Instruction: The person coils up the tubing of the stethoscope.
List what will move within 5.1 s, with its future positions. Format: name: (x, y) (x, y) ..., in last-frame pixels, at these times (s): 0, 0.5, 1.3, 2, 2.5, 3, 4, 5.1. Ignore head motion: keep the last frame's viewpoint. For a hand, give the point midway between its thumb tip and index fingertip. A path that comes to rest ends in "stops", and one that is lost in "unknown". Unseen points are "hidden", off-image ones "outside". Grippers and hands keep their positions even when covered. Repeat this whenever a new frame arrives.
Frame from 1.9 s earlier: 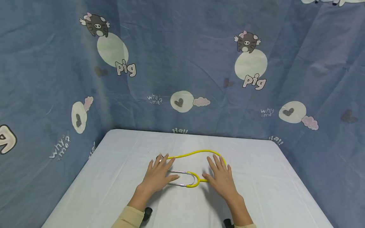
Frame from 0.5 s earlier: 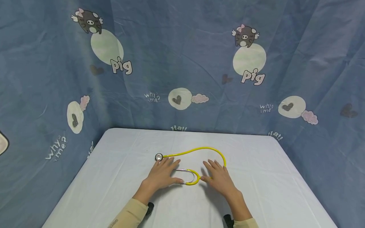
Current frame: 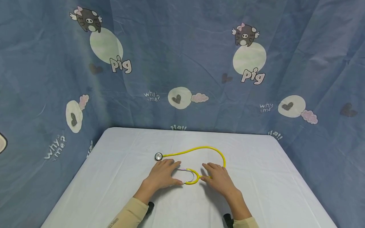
left hand: (177, 172) (176, 174) (175, 176) (175, 176) (174, 178) (174, 178) (175, 179) (175, 176)
right hand: (196, 170) (196, 174) (197, 177) (200, 177) (201, 178) (201, 178) (202, 174) (204, 170)

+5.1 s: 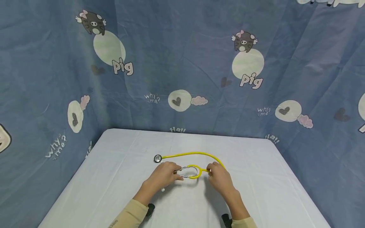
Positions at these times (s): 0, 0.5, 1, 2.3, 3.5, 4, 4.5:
yellow stethoscope: (197, 167) (197, 165) (198, 164) (196, 165) (194, 167) (193, 169) (191, 175)
left hand: (175, 177) (176, 175) (178, 175) (178, 171) (181, 172) (182, 176) (184, 179)
right hand: (203, 172) (204, 167) (205, 167) (194, 178) (186, 180) (186, 178) (187, 174)

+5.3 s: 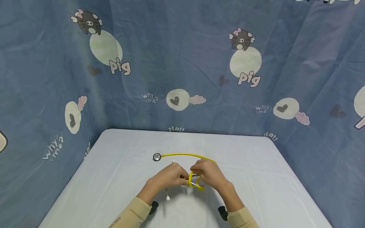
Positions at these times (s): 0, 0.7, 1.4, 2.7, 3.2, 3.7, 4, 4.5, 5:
yellow stethoscope: (192, 175) (195, 175) (197, 173) (193, 162) (193, 163) (192, 164) (191, 165) (191, 168) (193, 170)
left hand: (184, 184) (189, 185) (191, 178) (185, 166) (184, 167) (184, 166) (184, 169) (185, 171) (186, 174)
right hand: (186, 171) (190, 169) (193, 168) (190, 173) (189, 176) (191, 175) (191, 172) (190, 169) (190, 167)

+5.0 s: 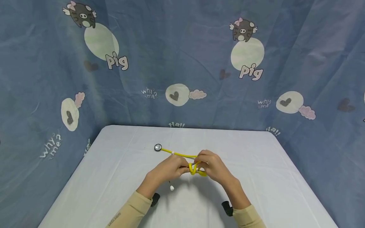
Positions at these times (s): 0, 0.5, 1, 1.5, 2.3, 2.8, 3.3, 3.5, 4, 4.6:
yellow stethoscope: (193, 167) (195, 169) (198, 171) (199, 170) (198, 163) (197, 161) (198, 161) (197, 160) (194, 157) (190, 158)
left hand: (186, 171) (186, 173) (189, 175) (192, 173) (192, 167) (190, 163) (190, 164) (190, 163) (186, 159) (182, 160)
right hand: (189, 164) (189, 164) (191, 161) (194, 159) (193, 161) (193, 161) (194, 164) (194, 164) (193, 166) (193, 173)

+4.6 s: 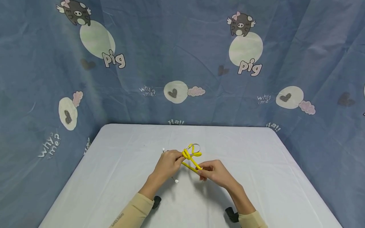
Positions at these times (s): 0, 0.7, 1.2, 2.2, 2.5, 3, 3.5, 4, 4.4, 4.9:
yellow stethoscope: (188, 156) (190, 159) (196, 166) (200, 168) (200, 167) (197, 161) (194, 157) (192, 154) stops
left hand: (180, 158) (180, 163) (188, 169) (192, 171) (192, 169) (188, 164) (185, 160) (183, 157) stops
right hand: (191, 170) (194, 162) (194, 152) (197, 153) (197, 154) (196, 157) (194, 161) (190, 159) (193, 162) (194, 165)

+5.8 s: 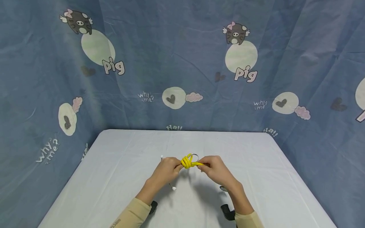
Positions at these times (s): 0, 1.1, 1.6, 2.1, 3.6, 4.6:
yellow stethoscope: (188, 162) (194, 169) (197, 172) (196, 166) (188, 155) (189, 161)
left hand: (177, 166) (184, 173) (187, 175) (186, 168) (178, 160) (178, 166)
right hand: (192, 167) (191, 158) (194, 159) (194, 162) (192, 166) (190, 174)

